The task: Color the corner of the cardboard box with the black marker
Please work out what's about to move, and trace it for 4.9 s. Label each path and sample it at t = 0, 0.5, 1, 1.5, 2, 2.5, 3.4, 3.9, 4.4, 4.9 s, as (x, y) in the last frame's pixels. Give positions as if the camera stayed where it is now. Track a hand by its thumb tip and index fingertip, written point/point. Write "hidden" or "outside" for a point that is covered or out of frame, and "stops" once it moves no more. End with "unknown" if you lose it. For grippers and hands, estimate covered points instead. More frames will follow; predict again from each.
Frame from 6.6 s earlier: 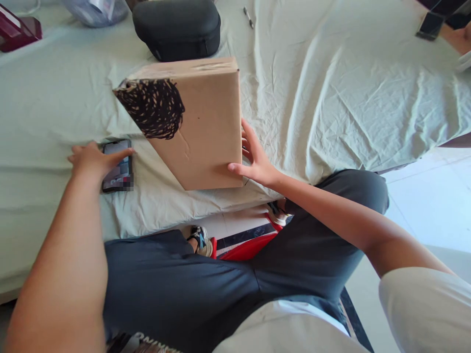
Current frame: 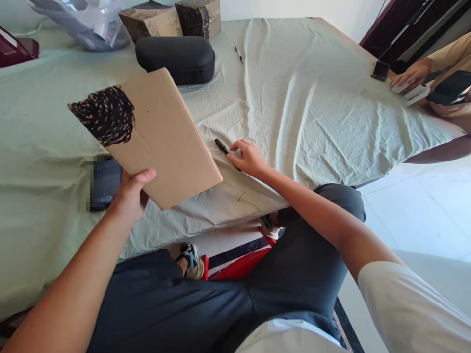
cardboard box with black-colored corner: (151, 137) (166, 145) (177, 148) (184, 151) (184, 152) (186, 151) (201, 158) (201, 158) (197, 157) (134, 136)
black marker: (228, 154) (226, 155) (230, 157) (240, 151) (249, 145) (256, 140) (231, 168) (226, 176) (231, 141) (248, 160)
left hand: (157, 170)/(152, 157) (116, 157)/(157, 158) (145, 165)/(162, 163) (174, 177)/(163, 152) (174, 178)/(164, 155) (179, 177)/(167, 155) (200, 186)/(183, 159) (201, 187)/(183, 159) (195, 185)/(172, 156) (162, 175)/(119, 151)
right hand: (228, 156)/(229, 152) (221, 160)/(208, 148) (229, 151)/(215, 151) (229, 154)/(227, 152) (224, 150)/(228, 155) (241, 130)/(235, 132) (209, 157)/(201, 154) (203, 166)/(195, 163) (222, 140)/(204, 129) (245, 163)/(239, 155)

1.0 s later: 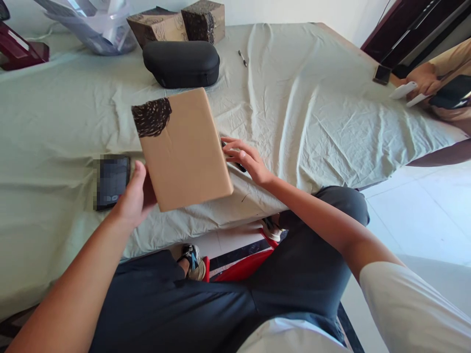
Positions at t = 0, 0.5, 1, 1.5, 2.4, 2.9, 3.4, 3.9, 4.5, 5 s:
cardboard box with black-colored corner: (183, 149) (189, 152) (189, 153) (191, 152) (206, 159) (206, 159) (202, 159) (141, 137) (146, 136) (152, 135)
black marker: (235, 159) (244, 152) (253, 147) (260, 142) (236, 169) (231, 177) (238, 143) (252, 162) (237, 155) (234, 154)
left hand: (151, 165)/(167, 164) (180, 178)/(168, 153) (180, 179)/(170, 156) (184, 178)/(173, 156) (205, 186)/(188, 160) (205, 188)/(188, 160) (200, 186)/(177, 157) (167, 175)/(126, 152) (173, 180)/(133, 154) (178, 180)/(139, 157)
right hand: (235, 152)/(220, 152) (233, 156)/(230, 154) (227, 152)/(231, 156) (245, 132)/(239, 134) (215, 159)/(208, 155) (209, 166)/(201, 164) (230, 142)/(212, 131) (248, 164)/(242, 156) (232, 158)/(229, 151) (230, 155)/(230, 155)

